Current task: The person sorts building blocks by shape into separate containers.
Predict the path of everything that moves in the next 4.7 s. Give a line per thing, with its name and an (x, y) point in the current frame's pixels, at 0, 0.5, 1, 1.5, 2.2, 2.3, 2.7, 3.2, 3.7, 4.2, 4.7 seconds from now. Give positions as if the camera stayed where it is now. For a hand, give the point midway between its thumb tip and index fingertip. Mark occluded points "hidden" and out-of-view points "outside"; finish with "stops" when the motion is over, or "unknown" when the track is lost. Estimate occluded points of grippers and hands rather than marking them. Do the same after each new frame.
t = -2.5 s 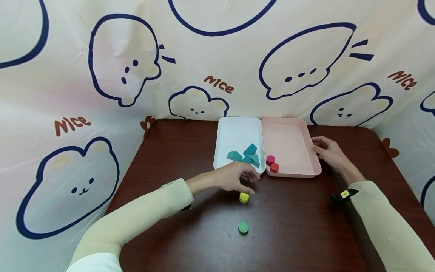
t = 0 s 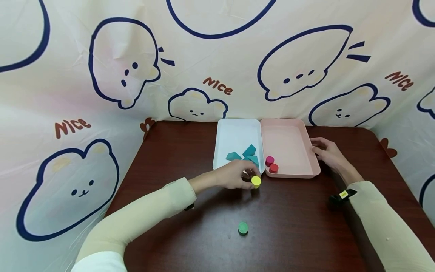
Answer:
yellow cylinder block: (256, 181) (262, 166) (266, 151) (269, 143) (273, 144) (273, 145) (272, 148) (272, 148) (272, 151) (269, 147) (269, 147)
left hand: (252, 183) (259, 168) (263, 154) (266, 144) (269, 146) (269, 146) (268, 149) (267, 150) (267, 148) (268, 148) (266, 164)

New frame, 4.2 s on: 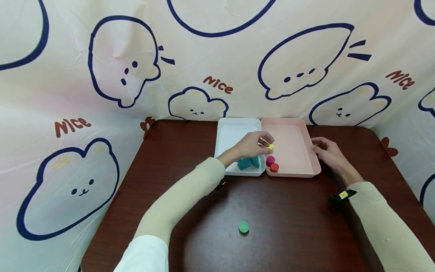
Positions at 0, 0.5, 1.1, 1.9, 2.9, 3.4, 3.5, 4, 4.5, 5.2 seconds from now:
green cylinder block: (244, 227) (244, 227) (244, 227) (244, 227) (244, 227) (245, 226) (245, 224) (249, 220) (258, 206) (271, 183)
left hand: (268, 147) (267, 163) (262, 178) (249, 196) (242, 222) (242, 225) (242, 225) (246, 222) (254, 207) (268, 185)

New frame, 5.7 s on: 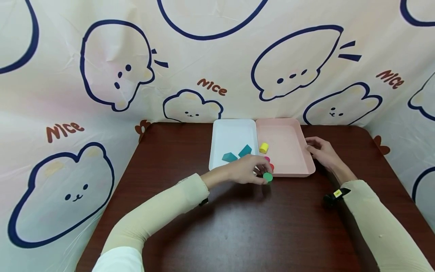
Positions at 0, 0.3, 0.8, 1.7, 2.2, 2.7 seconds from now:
green cylinder block: (268, 178) (269, 171) (272, 159) (277, 149) (276, 152) (274, 155)
left hand: (265, 179) (266, 173) (269, 160) (274, 150) (273, 152) (272, 152)

